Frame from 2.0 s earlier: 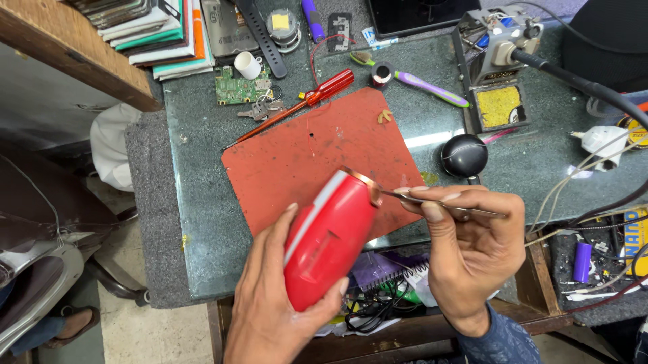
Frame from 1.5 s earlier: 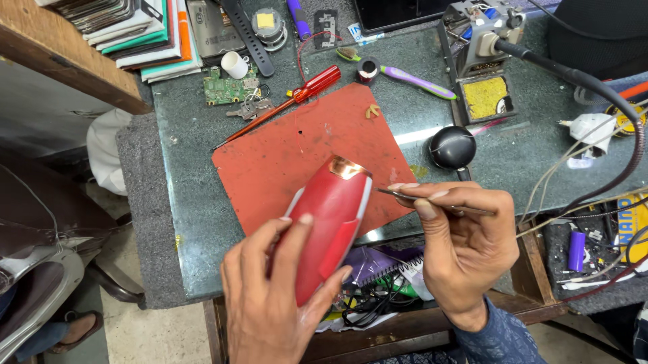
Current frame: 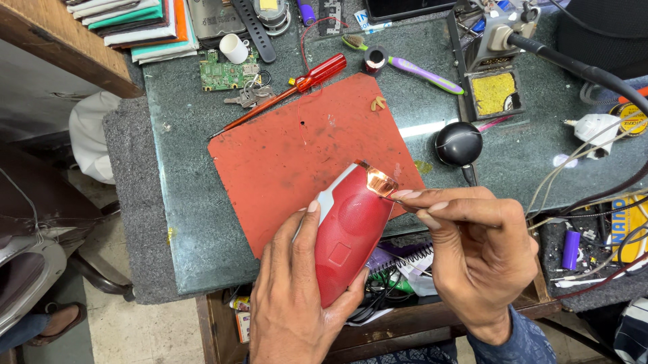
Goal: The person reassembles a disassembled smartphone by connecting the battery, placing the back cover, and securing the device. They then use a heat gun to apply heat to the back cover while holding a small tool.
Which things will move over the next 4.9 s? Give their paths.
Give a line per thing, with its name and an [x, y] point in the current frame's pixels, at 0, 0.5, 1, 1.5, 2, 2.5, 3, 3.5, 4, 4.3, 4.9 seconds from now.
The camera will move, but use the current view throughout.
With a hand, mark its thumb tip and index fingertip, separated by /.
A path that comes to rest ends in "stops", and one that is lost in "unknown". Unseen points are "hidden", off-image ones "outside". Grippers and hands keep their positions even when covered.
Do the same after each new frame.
red portable speaker: [348, 233] [350, 233] [350, 231] [350, 230] [342, 247] [316, 259] [270, 233] [281, 198] [243, 180] [257, 174] [306, 226]
metal tweezers: [430, 211] [429, 211] [433, 206] [425, 186] [417, 167] [401, 209] [402, 158] [403, 103] [403, 44] [376, 191] hidden
copper trim ring: [379, 179] [381, 180] [381, 176] [381, 173] [389, 204] [409, 223] [435, 94] outside outside stops
left hand: [361, 272]/[309, 202] [361, 273]/[312, 204] [361, 269]/[315, 202] [362, 269]/[314, 203] [343, 280]/[304, 223] [304, 301]/[292, 247] [321, 257]/[207, 211] [331, 217]/[220, 176] [269, 223]/[228, 156] [243, 204]/[235, 155] [270, 259]/[192, 189]
right hand: [429, 206]/[445, 203] [429, 207]/[442, 202] [423, 199]/[433, 196] [413, 219]/[412, 217] [406, 212]/[392, 160] [405, 268]/[386, 186] [402, 134]/[424, 59] outside [400, 64]/[380, 34] [342, 267]/[348, 180] [369, 241]/[363, 184]

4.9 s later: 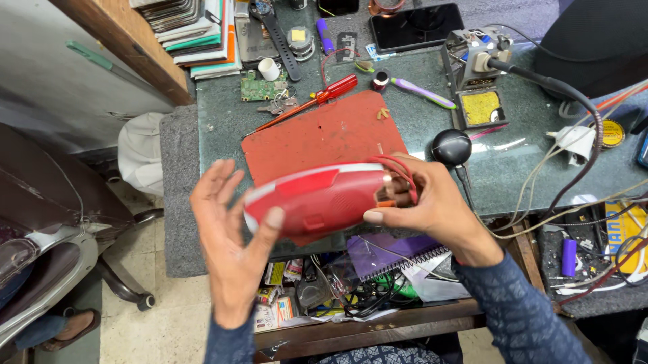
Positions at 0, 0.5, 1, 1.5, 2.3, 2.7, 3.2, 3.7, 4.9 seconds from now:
red portable speaker: [319, 200] [325, 191] [333, 193] [332, 191] [335, 192] [335, 189] [335, 189] [333, 190] [321, 220]
metal tweezers: hidden hidden [431, 156] [420, 164] [405, 175] [399, 168] hidden hidden hidden
copper trim ring: [389, 192] [367, 155] [369, 155] [365, 156] [367, 158] [364, 153] [362, 149] [359, 146] hidden
left hand: [289, 215]/[232, 161] [331, 235]/[292, 165] [337, 232]/[300, 162] [338, 230]/[307, 157] [339, 229]/[309, 159] [339, 228]/[308, 157] [343, 227]/[308, 157] [348, 231]/[299, 161] [294, 267]/[321, 207]
right hand: [372, 220]/[368, 175] [427, 132]/[421, 98] [426, 153]/[446, 135] [424, 164]/[437, 155] [408, 172]/[418, 167] [406, 164]/[412, 161] [393, 177]/[393, 166] [409, 179]/[416, 171] [386, 234]/[364, 181]

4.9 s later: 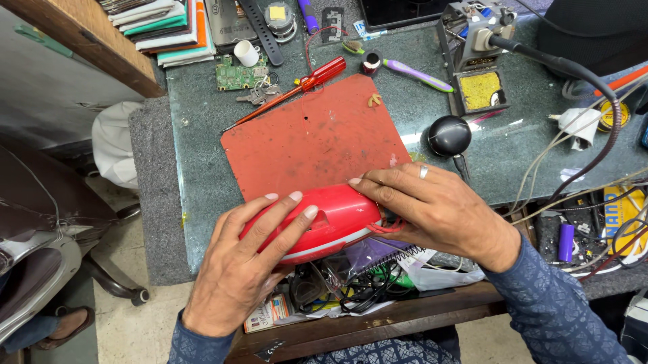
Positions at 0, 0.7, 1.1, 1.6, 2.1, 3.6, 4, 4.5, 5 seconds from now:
red portable speaker: [312, 222] [318, 229] [305, 200] [308, 204] [310, 203] [309, 203] [314, 214] [312, 213] [306, 208]
metal tweezers: hidden hidden [434, 167] [408, 171] [403, 176] [400, 176] [370, 134] [443, 15] hidden
copper trim ring: hidden hidden [344, 159] [349, 162] [351, 161] [343, 154] [359, 172] [409, 60] outside
left hand: [285, 271]/[311, 210] [314, 275]/[294, 195] [311, 244]/[288, 184] [320, 244]/[300, 189] [322, 245]/[303, 190] [328, 244]/[297, 192] [324, 256]/[304, 206] [322, 255]/[297, 199] [323, 249]/[289, 190]
right hand: [381, 234]/[356, 179] [383, 206]/[352, 167] [444, 157]/[459, 108] [409, 170]/[414, 163] [399, 174]/[404, 167] [420, 157]/[464, 121] [366, 189]/[347, 145] [379, 85]/[401, 34] [336, 36]/outside

